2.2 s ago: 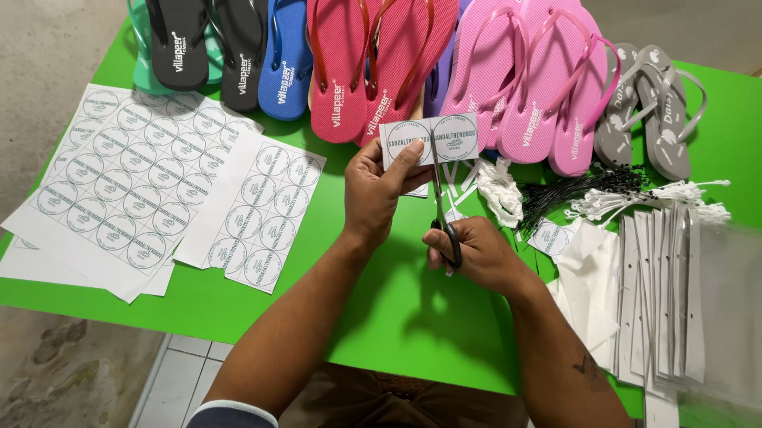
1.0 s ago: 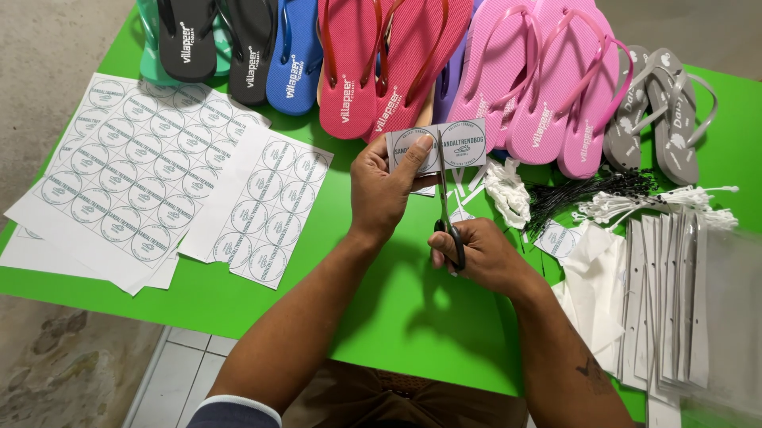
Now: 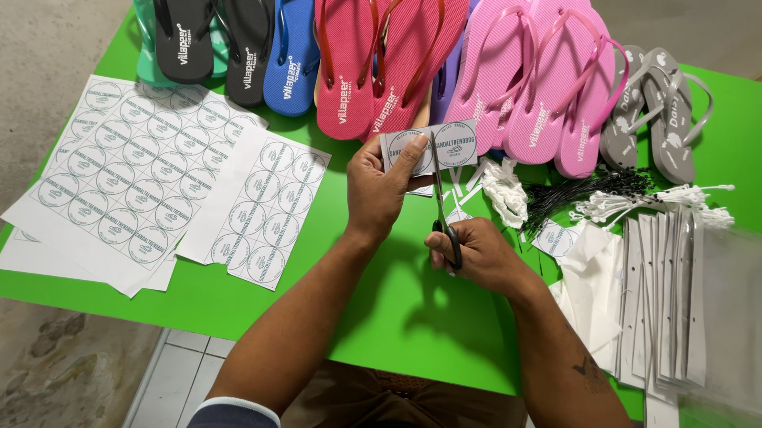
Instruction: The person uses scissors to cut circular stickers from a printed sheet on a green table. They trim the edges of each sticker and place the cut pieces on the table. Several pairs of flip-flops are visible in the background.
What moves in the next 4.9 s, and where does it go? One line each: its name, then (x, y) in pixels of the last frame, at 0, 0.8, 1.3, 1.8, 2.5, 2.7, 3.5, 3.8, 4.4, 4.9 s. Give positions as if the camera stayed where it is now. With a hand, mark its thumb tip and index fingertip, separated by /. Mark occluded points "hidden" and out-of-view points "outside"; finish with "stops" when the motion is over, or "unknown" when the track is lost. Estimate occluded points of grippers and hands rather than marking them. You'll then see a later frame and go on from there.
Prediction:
black-handled scissors: (442, 214) (443, 211) (444, 211) (438, 217) (545, 187) (552, 175) (522, 166) (524, 163) (469, 195) (452, 207)
square sticker with round logo: (455, 145) (459, 148) (458, 151) (450, 157) (442, 168) (462, 194) (468, 176) (466, 172) (434, 144) (428, 143)
square sticker with round logo: (406, 152) (411, 155) (412, 157) (402, 163) (400, 165) (424, 184) (432, 280) stops
left hand: (423, 136)/(420, 142) (429, 140)/(424, 145) (429, 142)/(422, 147) (436, 146)/(414, 134) (431, 150)/(406, 136) (458, 175)/(441, 158) (464, 180)/(452, 184) (464, 176)/(453, 180) (435, 150)/(421, 158) (429, 144)/(416, 153)
right hand: (424, 232)/(439, 265) (426, 231)/(439, 264) (426, 230)/(441, 263) (421, 235)/(437, 268) (480, 190)/(496, 179) (476, 187)/(507, 177) (480, 184)/(509, 181) (482, 182)/(510, 178) (452, 209)/(440, 230) (439, 230)/(432, 258)

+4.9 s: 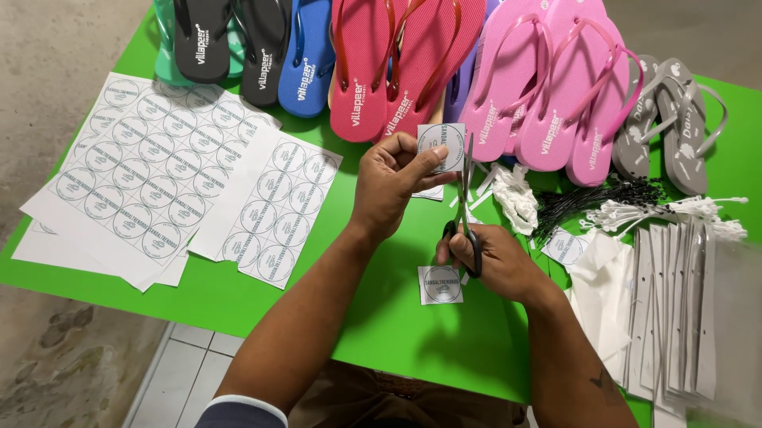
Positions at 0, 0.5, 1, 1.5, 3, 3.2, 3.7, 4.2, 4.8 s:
square sticker with round logo: (441, 147) (437, 144) (437, 146) (437, 146) (425, 150) (424, 150) (427, 154) stops

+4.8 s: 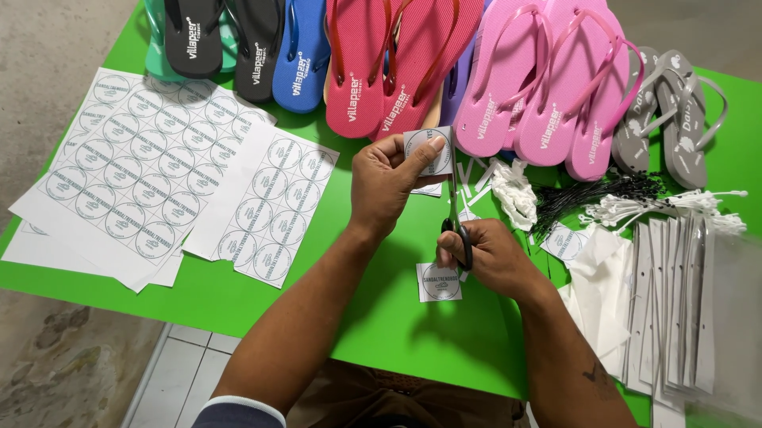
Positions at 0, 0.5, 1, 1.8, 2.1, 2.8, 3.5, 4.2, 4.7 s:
black-handled scissors: (455, 212) (457, 209) (457, 209) (561, 182) (577, 184) (577, 181) (575, 179) (568, 175) (559, 178)
square sticker with round logo: (427, 151) (432, 155) (431, 154) (474, 177) (479, 185) (496, 168) (491, 169) (483, 176) (480, 174)
left hand: (443, 139)/(436, 148) (446, 142)/(438, 152) (446, 141)/(438, 151) (479, 178)/(470, 178) (485, 185)/(475, 184) (450, 146)/(454, 151) (469, 168)/(459, 168) (471, 181)/(461, 180) (470, 182)/(460, 175)
right hand: (437, 232)/(444, 265) (438, 230)/(446, 265) (435, 227)/(445, 263) (498, 186)/(531, 183) (508, 180)/(538, 180) (509, 180)/(541, 180) (505, 181)/(541, 179) (501, 182)/(532, 181) (493, 186)/(528, 180)

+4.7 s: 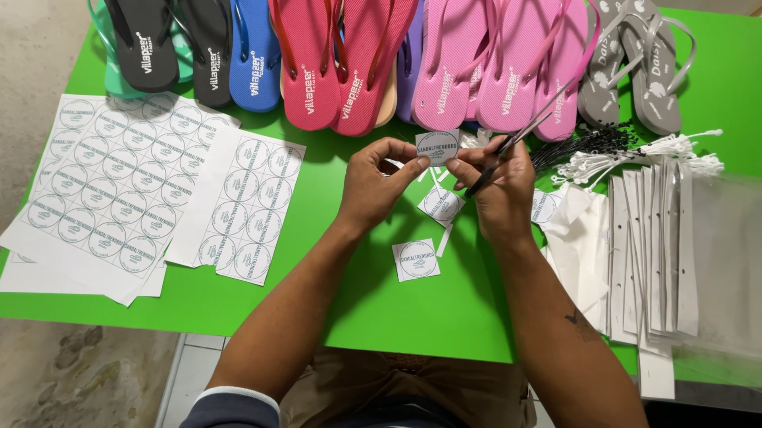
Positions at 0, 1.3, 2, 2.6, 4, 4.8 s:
square sticker with round logo: (437, 149) (417, 130) (392, 152) (391, 155) (388, 166) (388, 166)
square sticker with round logo: (416, 259) (416, 259) (416, 259) (416, 259) (416, 258) (411, 141)
left hand: (427, 158)/(418, 152) (407, 140)/(403, 140) (380, 155)/(374, 162) (378, 160)/(375, 167) (411, 276)/(429, 235) (414, 143)/(406, 139)
right hand: (450, 158)/(485, 148) (458, 148)/(487, 147) (453, 151)/(482, 148) (452, 151)/(479, 148) (454, 148)/(480, 147) (471, 140)/(483, 146)

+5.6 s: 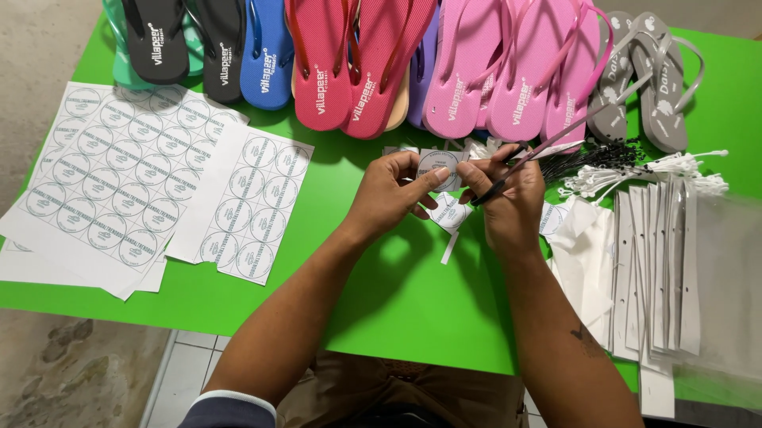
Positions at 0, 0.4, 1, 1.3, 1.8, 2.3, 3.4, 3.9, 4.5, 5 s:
black-handled scissors: (532, 155) (508, 153) (428, 197) (429, 196) (430, 196) (429, 196) (427, 197) (427, 197) (425, 200) (420, 202)
square sticker with round logo: (439, 170) (417, 137) (399, 124) (398, 124) (402, 126) (401, 126) (396, 125) (394, 124) (388, 129) (384, 135)
left hand: (448, 172)/(440, 176) (419, 136)/(413, 149) (403, 124)/(395, 141) (402, 122)/(393, 139) (404, 126)/(395, 141) (404, 127)/(395, 142) (403, 122)/(394, 138) (403, 122)/(392, 138) (397, 114)/(393, 123) (395, 116)/(394, 130)
right hand: (464, 162)/(493, 157) (488, 168)/(452, 178) (414, 221)/(411, 246) (412, 222)/(412, 249) (414, 221)/(415, 252) (413, 218)/(416, 251) (410, 216)/(417, 252) (410, 217)/(420, 252) (403, 220)/(419, 253) (400, 224)/(414, 255)

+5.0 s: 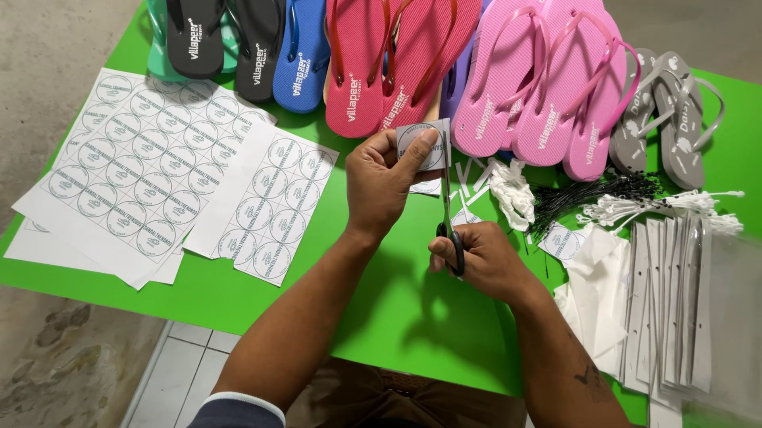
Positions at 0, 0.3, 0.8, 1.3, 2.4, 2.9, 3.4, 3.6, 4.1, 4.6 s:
black-handled scissors: (448, 216) (450, 216) (450, 215) (452, 213) (452, 212) (444, 214) (534, 196) (573, 201) (552, 206) (556, 203)
square sticker with round logo: (421, 147) (424, 149) (423, 149) (427, 152) (425, 156) (427, 163) (441, 172) (453, 186) (451, 185) (465, 174)
left hand: (436, 131)/(431, 143) (442, 134)/(435, 148) (441, 133)/(434, 146) (443, 138)/(436, 150) (438, 140)/(426, 152) (448, 144)/(437, 154) (453, 161)/(442, 165) (466, 178)/(454, 181) (470, 187)/(458, 187) (477, 184)/(463, 185)
right hand: (427, 237)/(437, 268) (429, 235)/(437, 265) (429, 234)/(438, 266) (433, 233)/(441, 263) (432, 234)/(440, 264) (421, 223)/(426, 266) (530, 190)/(471, 210) (501, 178)/(518, 181) (481, 191)/(515, 186) (486, 189)/(517, 187)

